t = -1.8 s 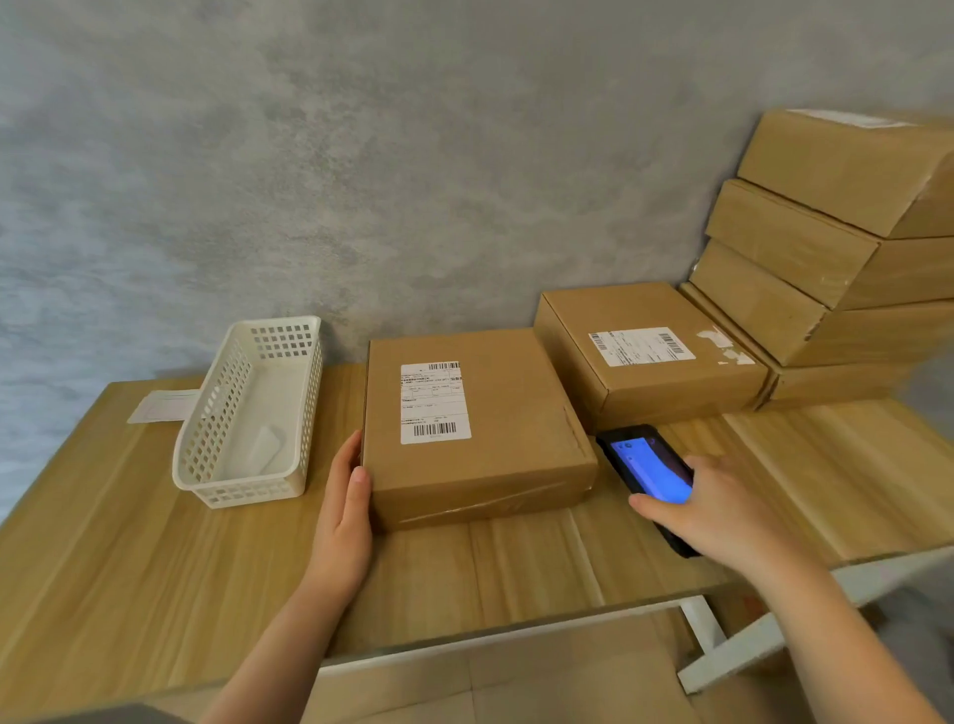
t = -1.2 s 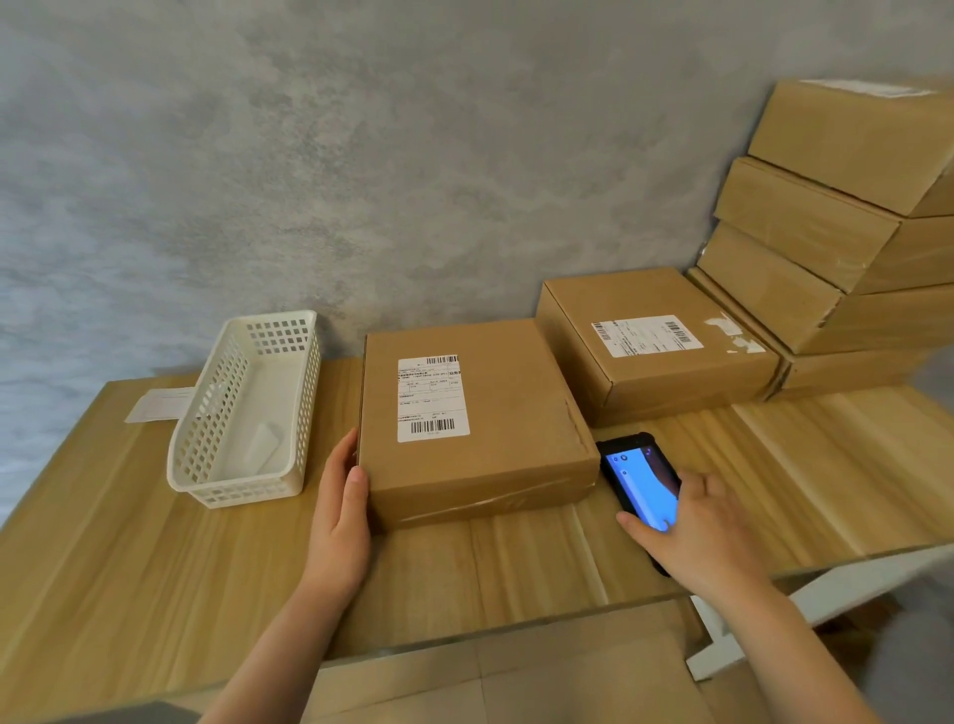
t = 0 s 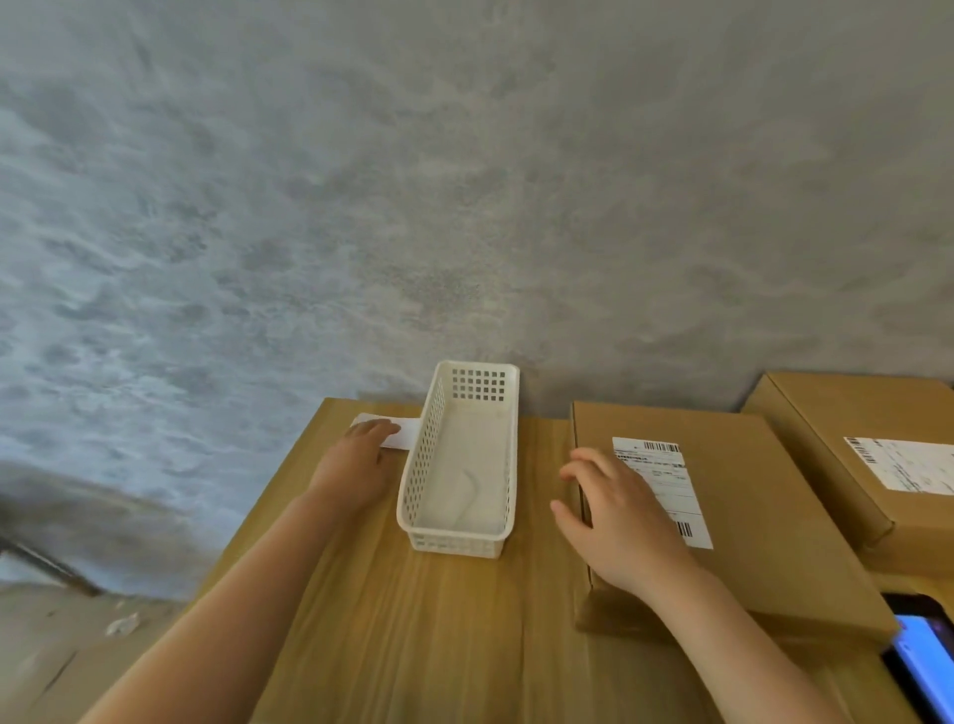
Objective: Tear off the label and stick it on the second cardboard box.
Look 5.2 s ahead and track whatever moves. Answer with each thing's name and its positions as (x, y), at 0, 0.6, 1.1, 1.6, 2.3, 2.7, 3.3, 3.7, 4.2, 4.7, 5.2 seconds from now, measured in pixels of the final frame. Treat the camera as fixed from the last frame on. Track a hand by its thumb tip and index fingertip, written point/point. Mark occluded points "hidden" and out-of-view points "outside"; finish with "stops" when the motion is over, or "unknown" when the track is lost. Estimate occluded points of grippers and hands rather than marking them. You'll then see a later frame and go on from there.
white sticker label with red print: (386, 431) (381, 430) (397, 415) (591, 514) (632, 539) (625, 560) (626, 583) (627, 582) (610, 521) (606, 513) (593, 512)
left hand: (381, 454)/(394, 426) (381, 435)/(381, 440) (428, 397)/(438, 393) (558, 530)/(589, 510) (548, 542)/(565, 558) (535, 521)/(552, 542) (536, 538)/(551, 561) (541, 545)/(553, 571) (622, 560)/(621, 570) (617, 562)/(616, 577) (605, 565)/(605, 579)
right hand: (552, 494)/(555, 466) (554, 495)/(556, 468) (565, 476)/(558, 475) (614, 510)/(603, 544) (669, 544)/(651, 549) (661, 551)/(642, 562) (656, 561)/(659, 596) (657, 557)/(659, 589) (622, 565)/(610, 551) (617, 566)/(604, 557) (609, 570)/(599, 559)

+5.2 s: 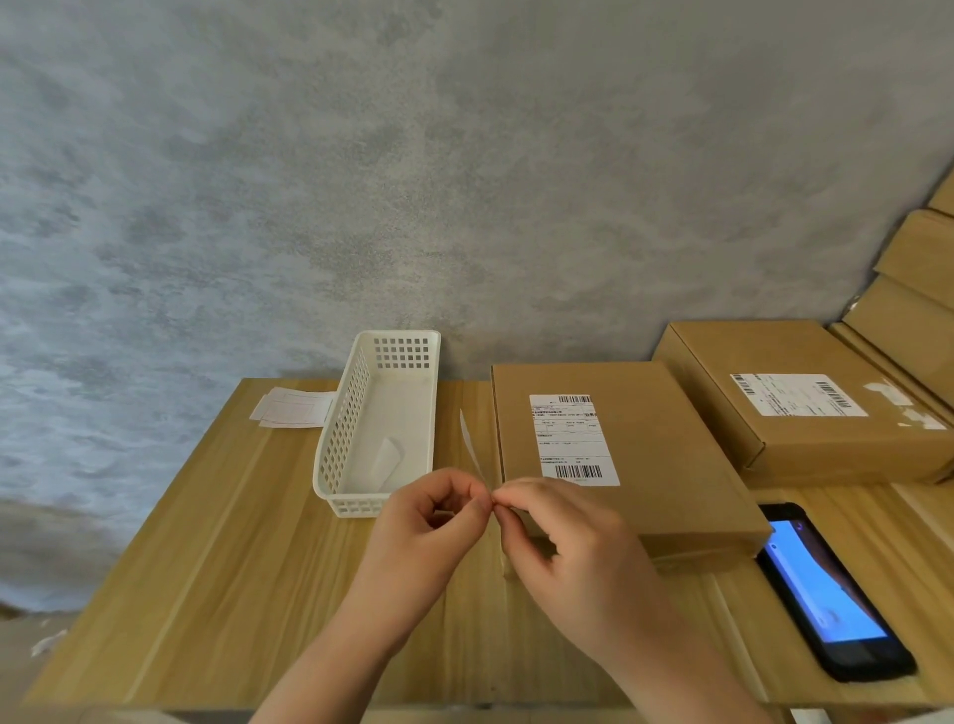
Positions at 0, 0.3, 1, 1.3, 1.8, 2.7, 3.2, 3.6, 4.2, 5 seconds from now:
white sticker label with red print: (473, 449) (473, 448) (564, 451) (587, 462) (568, 472) (610, 499) (677, 496) (679, 497) (687, 496) (679, 499)
translucent label backing paper: hidden hidden (430, 443) (377, 469) stops
left hand: (495, 500)/(499, 514) (489, 503)/(491, 511) (372, 451)/(376, 457) (374, 442)/(363, 452) (485, 458)/(498, 449) (557, 479)/(561, 493) (636, 473)/(622, 485) (637, 482)/(619, 490) (675, 501)/(650, 458) (544, 451)/(512, 417)
right hand: (503, 506)/(495, 497) (495, 507)/(488, 502) (616, 452)/(602, 456) (621, 461)/(605, 463) (594, 464)/(583, 471) (654, 486)/(653, 512) (713, 481)/(732, 505) (707, 489)/(736, 510) (714, 505)/(705, 455) (738, 480)/(724, 468)

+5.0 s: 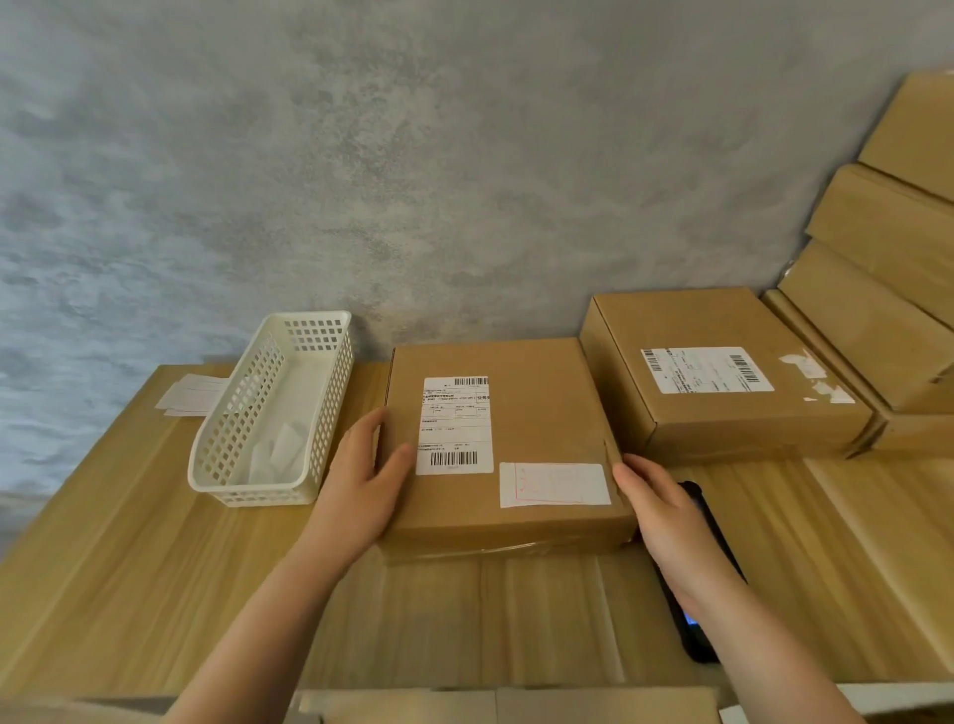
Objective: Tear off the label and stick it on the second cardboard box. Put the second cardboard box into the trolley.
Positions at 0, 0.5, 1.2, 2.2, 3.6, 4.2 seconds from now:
cardboard box with shipping label: (502, 440) (501, 434) (275, 448) outside outside outside
white sticker label with red print: (555, 484) (560, 495) (327, 560) outside outside outside
left hand: (413, 439)/(392, 403) (374, 443)/(410, 450) (88, 507)/(179, 476) outside outside outside
right hand: (618, 463)/(613, 449) (634, 452)/(598, 455) (453, 405)/(400, 429) outside outside outside

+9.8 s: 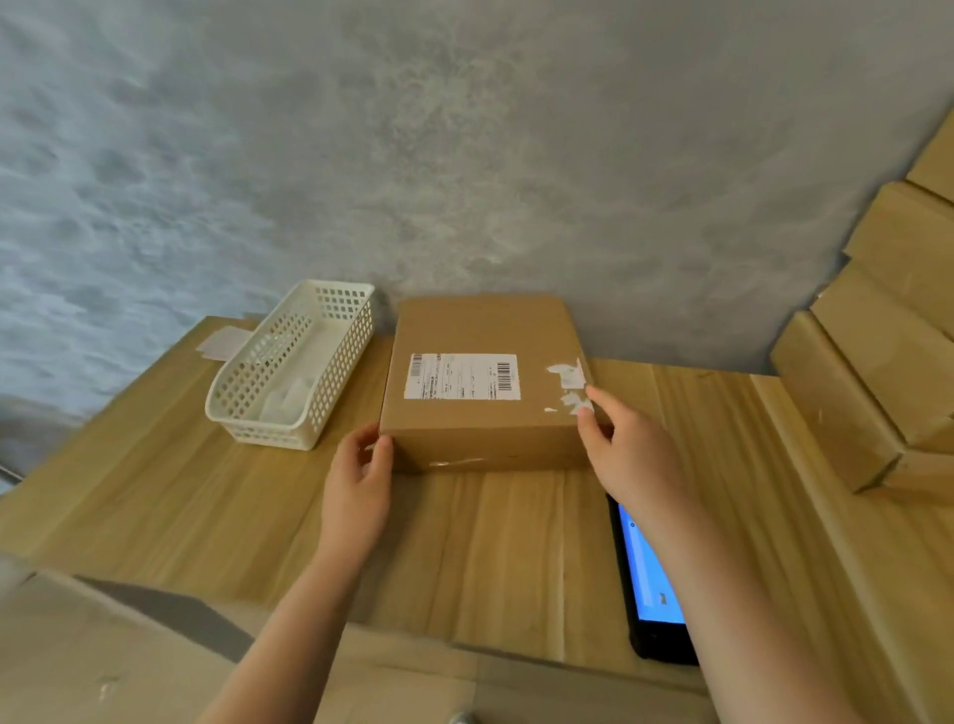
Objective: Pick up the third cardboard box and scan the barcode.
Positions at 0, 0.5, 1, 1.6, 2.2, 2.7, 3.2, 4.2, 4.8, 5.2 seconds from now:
black handheld barcode scanner: (653, 572) (653, 572) (653, 572) (653, 572) (653, 567) (721, 527) (628, 399) (601, 405) (603, 409) (609, 414)
cardboard box with torn sticker remnants: (486, 381) (514, 394) (545, 375) stops
left hand: (382, 434)/(383, 421) (452, 421)/(408, 402) (458, 360)/(460, 349) (429, 353)/(439, 355) (434, 392)/(437, 376) (447, 398)/(445, 376) stops
right hand: (585, 406)/(585, 386) (535, 491)/(550, 461) (491, 492)/(488, 423) (607, 485)/(593, 453) (606, 576)/(682, 513) (692, 546)/(752, 473) (608, 421)/(652, 400) (581, 417)/(631, 414) (582, 421)/(631, 418) (587, 423)/(646, 426)

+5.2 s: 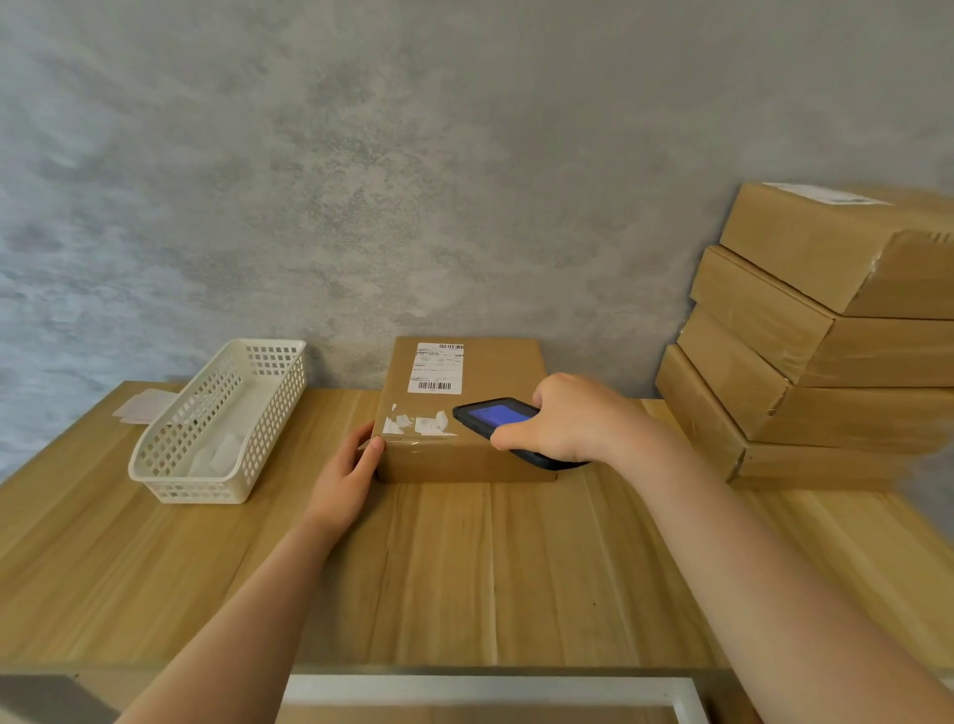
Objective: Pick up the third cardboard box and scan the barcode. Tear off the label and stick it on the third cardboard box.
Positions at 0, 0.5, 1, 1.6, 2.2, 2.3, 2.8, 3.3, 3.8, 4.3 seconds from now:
black handheld barcode scanner: (510, 427) (517, 426) (520, 405) (496, 354) (514, 364) (524, 389) (618, 497) (623, 542) (622, 537) hidden
left hand: (378, 436)/(381, 421) (379, 435)/(382, 419) (379, 435)/(382, 421) (379, 436)/(382, 420) (379, 436)/(380, 420) (378, 436)/(379, 419) (379, 436)/(381, 419) (381, 437)/(385, 418) (353, 437)/(356, 406) (129, 406)/(146, 397)
right hand: (496, 438)/(543, 437) (502, 439)/(547, 434) (492, 410)/(550, 410) (459, 360)/(497, 356) (480, 370)/(527, 368) (500, 397)/(551, 398) (590, 503)/(636, 493) (591, 549)/(648, 515) (496, 450)/(511, 426) (251, 439)/(264, 415)

